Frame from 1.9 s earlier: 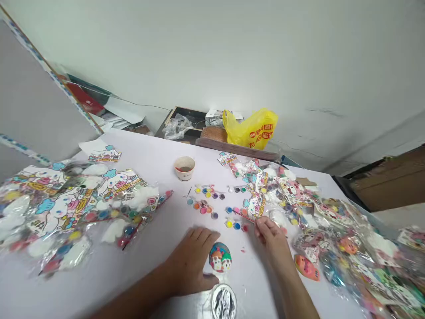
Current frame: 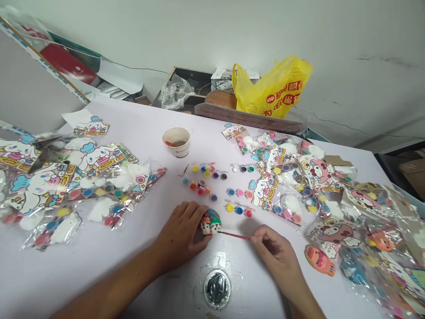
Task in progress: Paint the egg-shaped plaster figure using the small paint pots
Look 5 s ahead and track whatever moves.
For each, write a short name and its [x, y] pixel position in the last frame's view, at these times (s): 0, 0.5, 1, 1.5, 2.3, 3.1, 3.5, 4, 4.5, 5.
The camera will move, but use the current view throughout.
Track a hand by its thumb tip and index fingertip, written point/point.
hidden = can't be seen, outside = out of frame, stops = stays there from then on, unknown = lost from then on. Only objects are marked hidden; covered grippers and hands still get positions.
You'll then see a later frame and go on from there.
thin red paintbrush: [236, 236] [234, 240] [234, 239] [238, 232] [237, 233] [237, 233] [237, 234] [237, 236] [239, 232] [245, 235]
right hand: [250, 235]/[256, 249] [248, 238]/[253, 251] [248, 237]/[252, 250] [253, 233]/[256, 246] [252, 232]/[257, 248] [253, 232]/[256, 249] [252, 233]/[257, 250] [251, 233]/[257, 252] [257, 231]/[259, 248] [262, 232]/[261, 246]

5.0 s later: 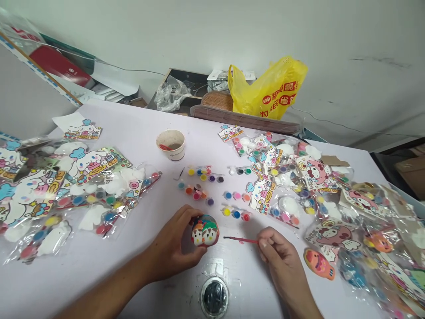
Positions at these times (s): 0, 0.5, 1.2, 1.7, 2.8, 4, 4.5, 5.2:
painted egg-shaped plaster figure: [205, 231] [206, 231] [204, 228] [204, 227] [209, 239] stops
thin red paintbrush: [242, 240] [238, 243] [230, 243] [234, 243] [237, 235] stops
left hand: [200, 244]/[206, 222] [200, 243]/[206, 223] [202, 239]/[202, 220] [201, 239]/[202, 221] [203, 249]/[212, 229] stops
right hand: [260, 237]/[259, 252] [255, 239]/[255, 253] [246, 241]/[249, 252] [251, 240]/[252, 253] [253, 235]/[254, 250] [255, 234]/[257, 250] [259, 231]/[258, 248] [255, 232]/[256, 249]

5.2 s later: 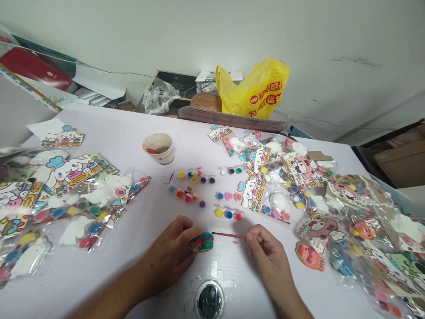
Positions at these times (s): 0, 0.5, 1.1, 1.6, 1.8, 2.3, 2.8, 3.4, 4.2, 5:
left hand: [190, 247]/[203, 234] [189, 246]/[203, 235] [188, 245]/[202, 234] [189, 246]/[203, 233] [189, 246]/[202, 233] [189, 245]/[202, 233] [190, 245]/[202, 233] [193, 244]/[199, 227] [193, 245]/[198, 226] [192, 245]/[204, 230]
right hand: [247, 231]/[249, 248] [247, 232]/[249, 249] [247, 233]/[254, 252] [249, 231]/[253, 251] [248, 232]/[257, 253] [249, 232]/[253, 253] [248, 233]/[255, 253] [247, 233]/[250, 253] stops

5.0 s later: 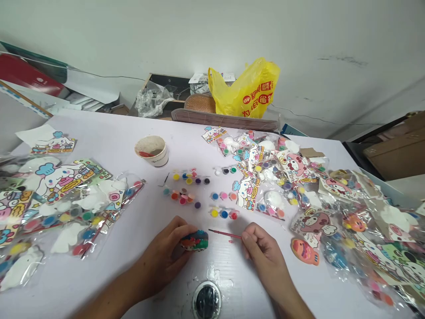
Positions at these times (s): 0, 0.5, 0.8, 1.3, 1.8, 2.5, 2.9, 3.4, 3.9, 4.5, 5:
painted egg-shaped plaster figure: [195, 241] [196, 243] [196, 242] [195, 242] [196, 244] [189, 239] [187, 244] [188, 243] [188, 244] [187, 242] [186, 238]
thin red paintbrush: [226, 234] [223, 238] [223, 239] [226, 236] [227, 234] [233, 228] [219, 245] [223, 241] [226, 239] [251, 230] [223, 242]
left hand: [188, 246]/[199, 231] [188, 247]/[200, 233] [188, 247]/[200, 233] [188, 248]/[199, 233] [189, 248]/[199, 235] [191, 259]/[189, 221] [186, 269]/[191, 222] [185, 268]/[192, 221] [185, 271]/[191, 223] [185, 269]/[189, 221] [185, 262]/[189, 220]
right hand: [242, 230]/[246, 250] [238, 235]/[242, 253] [239, 233]/[242, 253] [243, 229]/[245, 253] [242, 231]/[245, 253] [247, 234]/[245, 243] [235, 253]/[236, 250] [235, 249]/[235, 248] [239, 248]/[241, 252] [256, 230]/[257, 249] [235, 256]/[239, 268]

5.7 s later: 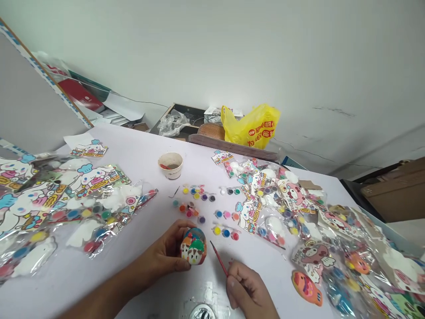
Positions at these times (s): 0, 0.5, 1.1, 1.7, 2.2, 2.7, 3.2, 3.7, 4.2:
painted egg-shaped plaster figure: [193, 246] [194, 246] [192, 245] [197, 261] [197, 268] [199, 270] [199, 271] [200, 276] [201, 280]
thin red paintbrush: [220, 261] [214, 267] [220, 256] [245, 245] [231, 247] [244, 257] [229, 268] [221, 277] [220, 289]
left hand: [191, 268]/[196, 230] [190, 268]/[195, 230] [194, 266]/[194, 230] [192, 281]/[200, 249] [194, 286]/[203, 252] [194, 286]/[205, 260] [194, 288]/[205, 266] [196, 297]/[208, 274] [196, 299]/[208, 276]
right hand: [227, 277]/[232, 300] [225, 280]/[229, 300] [222, 272]/[224, 290] [243, 263]/[245, 272] [236, 262]/[231, 264] [254, 257]/[255, 277] [244, 271]/[248, 288] [234, 279]/[245, 300] [230, 288]/[246, 315]

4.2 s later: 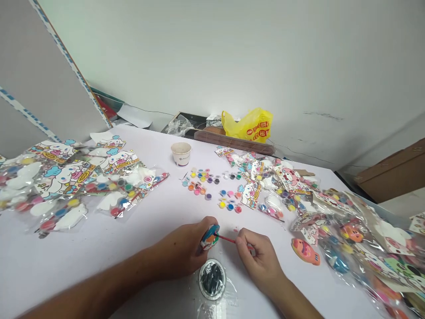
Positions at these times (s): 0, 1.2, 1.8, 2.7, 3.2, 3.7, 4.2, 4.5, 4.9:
painted egg-shaped plaster figure: [210, 237] [210, 237] [210, 237] [209, 232] [207, 216] [206, 216] [206, 226] stops
thin red paintbrush: [227, 239] [231, 235] [229, 239] [234, 228] [248, 212] [247, 215] [245, 213] [245, 212] [230, 195]
left hand: [207, 252]/[216, 234] [206, 252]/[218, 234] [207, 251]/[217, 234] [206, 245]/[212, 227] [210, 229]/[209, 205] [210, 229]/[207, 206] [207, 245]/[211, 220] [207, 248]/[212, 223] [202, 244]/[210, 221]
right hand: [236, 237]/[250, 257] [239, 235]/[251, 256] [236, 237]/[246, 256] [245, 227]/[252, 246] [260, 210]/[259, 233] [257, 212]/[257, 232] [253, 213]/[256, 228] [254, 212]/[258, 228] [235, 193]/[241, 206]

